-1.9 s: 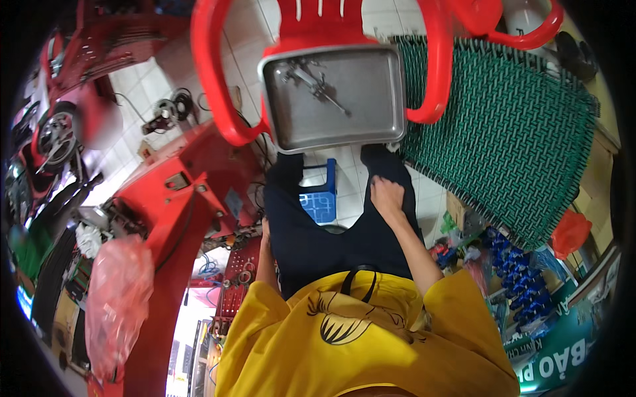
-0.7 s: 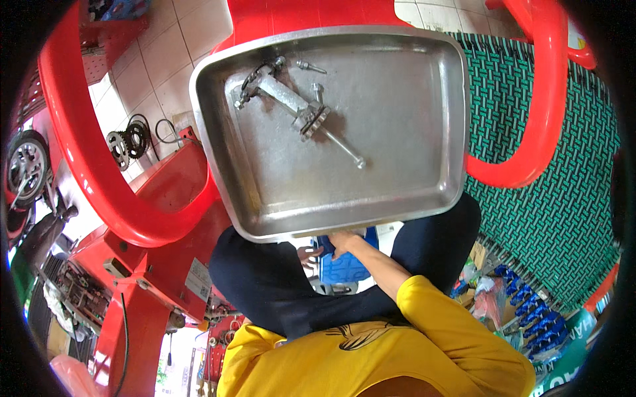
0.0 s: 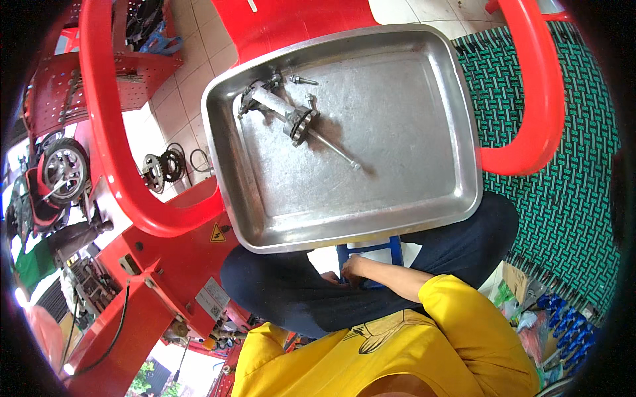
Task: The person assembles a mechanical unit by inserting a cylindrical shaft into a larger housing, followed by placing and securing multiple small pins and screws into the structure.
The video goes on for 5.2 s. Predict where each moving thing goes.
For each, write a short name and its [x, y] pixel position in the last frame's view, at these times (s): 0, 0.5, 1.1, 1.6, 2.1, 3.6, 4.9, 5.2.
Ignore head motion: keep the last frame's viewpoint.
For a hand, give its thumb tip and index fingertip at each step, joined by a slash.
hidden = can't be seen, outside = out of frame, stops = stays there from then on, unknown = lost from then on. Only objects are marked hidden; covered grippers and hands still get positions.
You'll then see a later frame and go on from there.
small blue plastic stool: [370, 260] hidden hidden hidden hidden [370, 298] stops
red plastic armchair: [310, 30] [310, 30] [310, 30] [310, 30] [310, 30] [336, 146] [343, 118] [343, 118]
metal housing with ring collar, gear and shaft: [279, 106] [279, 106] [279, 106] [279, 106] [279, 106] [279, 106] [313, 181] [327, 191]
long silver hex bolt: [274, 78] hidden hidden hidden hidden hidden [295, 141] [315, 146]
left hand: [276, 286]/[278, 289] [274, 265]/[274, 265] [276, 305]/[273, 311] [311, 349]/[303, 352] [212, 266]/[162, 264] [149, 264]/[137, 257] [296, 181]/[278, 169] [306, 190]/[290, 178]
right hand: [355, 287]/[350, 277] [335, 261]/[336, 254] [441, 285]/[438, 279] [452, 288]/[450, 283] [426, 274]/[426, 244] [552, 209]/[571, 192] [378, 209]/[380, 188] [380, 209]/[384, 184]

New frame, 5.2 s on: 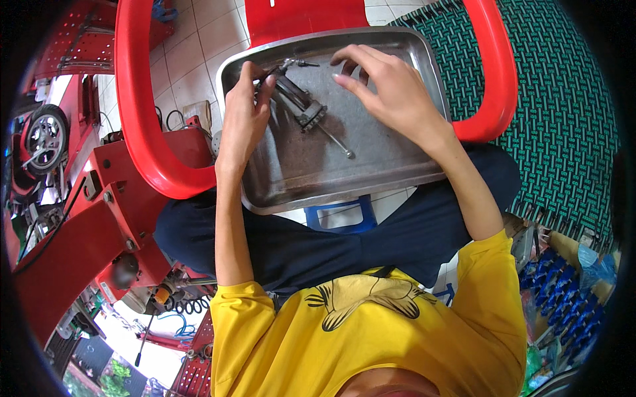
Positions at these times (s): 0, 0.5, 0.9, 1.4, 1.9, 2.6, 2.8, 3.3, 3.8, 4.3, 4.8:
metal housing with ring collar, gear and shaft: [294, 97] [323, 97] [335, 109] [342, 103] [335, 102] [331, 110] [333, 114] [336, 113] [339, 113] [348, 118] [342, 111]
long silver hex bolt: [286, 65] [344, 78] [369, 109] [379, 100] [376, 94] [372, 105] [375, 108] [378, 108] [380, 109] [388, 113] [382, 105]
left hand: [276, 78]/[263, 74] [330, 104]/[268, 77] [356, 144]/[294, 103] [363, 144]/[344, 74] [361, 141]/[333, 75] [360, 149]/[326, 80] [361, 150]/[329, 85] [362, 150]/[331, 84] [365, 153]/[335, 84] [370, 156]/[343, 88] [365, 146]/[337, 83]
right hand: [340, 78]/[342, 61] [346, 78]/[351, 85] [372, 106]/[370, 117] [379, 99]/[380, 105] [371, 101]/[373, 91] [368, 111]/[371, 101] [370, 114]/[375, 101] [374, 116]/[381, 93] [378, 111]/[383, 94] [408, 99]/[392, 104] [391, 91]/[389, 109]

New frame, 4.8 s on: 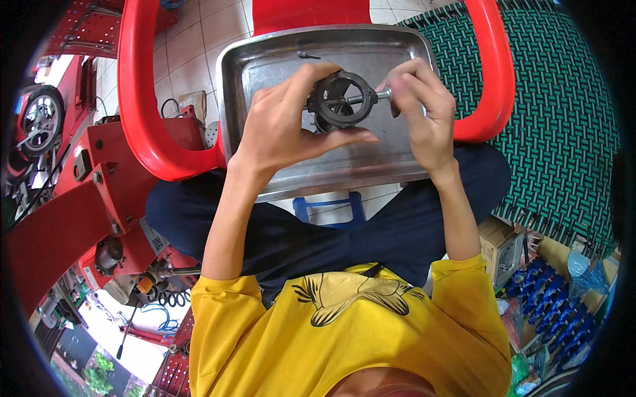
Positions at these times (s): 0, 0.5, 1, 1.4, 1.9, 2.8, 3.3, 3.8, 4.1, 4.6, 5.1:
metal housing with ring collar, gear and shaft: [341, 101] [333, 100] [325, 112] [324, 110] [329, 115] [327, 107] [330, 109] [331, 108] [329, 105] [334, 107] [342, 116]
long silver hex bolt: [382, 95] [375, 93] [367, 109] [369, 103] [368, 109] [369, 98] [372, 101] [375, 100] [373, 94] [379, 95] [387, 107]
left hand: [363, 136]/[339, 70] [357, 121]/[328, 69] [352, 125]/[321, 84] [351, 120]/[319, 79] [351, 122]/[324, 86] [351, 117]/[322, 78] [351, 119]/[325, 82] [349, 121]/[325, 77] [353, 114]/[322, 79] [352, 119]/[327, 77] [355, 126]/[332, 83]
right hand: [392, 80]/[389, 100] [376, 94]/[374, 77] [367, 108]/[371, 107] [365, 111]/[371, 94] [360, 117]/[367, 102] [366, 109]/[373, 89] [371, 106]/[377, 93] [369, 105]/[374, 89] [369, 102]/[373, 85] [366, 99]/[369, 99] [366, 106]/[368, 109]

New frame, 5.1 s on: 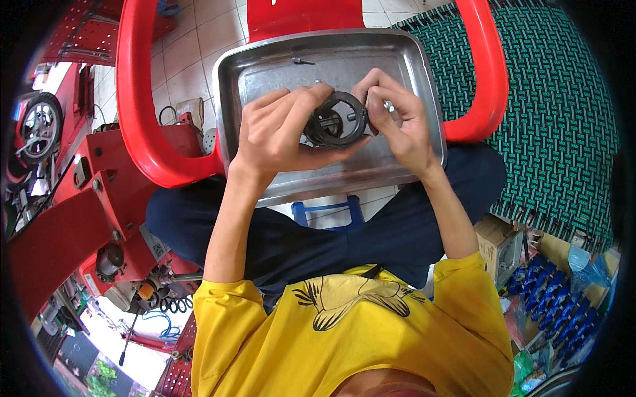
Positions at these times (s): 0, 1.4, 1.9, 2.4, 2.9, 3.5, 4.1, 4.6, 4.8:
long silver hex bolt: [381, 110] [383, 104] [379, 103] [379, 102] [377, 101] [379, 101] [379, 97] [382, 104] [383, 101]
right hand: [360, 110]/[362, 113] [368, 97]/[371, 109] [364, 107]/[371, 102] [365, 106]/[367, 108] [366, 104]/[368, 97] [365, 109]/[371, 102] [364, 101]/[368, 102] stops

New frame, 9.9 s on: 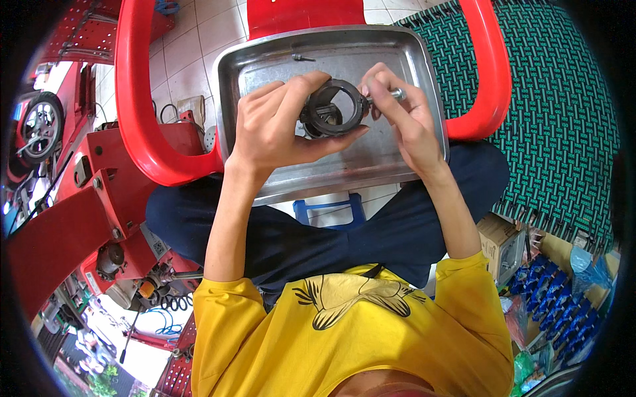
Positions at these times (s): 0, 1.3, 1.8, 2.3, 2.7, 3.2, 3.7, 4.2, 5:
metal housing with ring collar, gear and shaft: [333, 108] [328, 103] [332, 106] [330, 103] [329, 102] [331, 96] [328, 95] [331, 97] [321, 93]
long silver hex bolt: [388, 96] [381, 89] [387, 94] [383, 90] [382, 89] [384, 82] [382, 85] [385, 86] [380, 80]
left hand: [350, 123]/[327, 77] [349, 118]/[321, 75] [349, 122]/[328, 76] [347, 119]/[323, 74] [347, 118]/[323, 73] [350, 112]/[324, 68] [344, 113]/[322, 63] [353, 116]/[324, 68] [343, 112]/[313, 62]
right hand: [365, 96]/[370, 101] [362, 102]/[364, 87] [363, 100]/[369, 101] [361, 100]/[366, 89] [362, 101]/[362, 85] [365, 94]/[363, 81] [367, 91]/[367, 82] [367, 92]/[370, 81] [367, 82]/[367, 70]

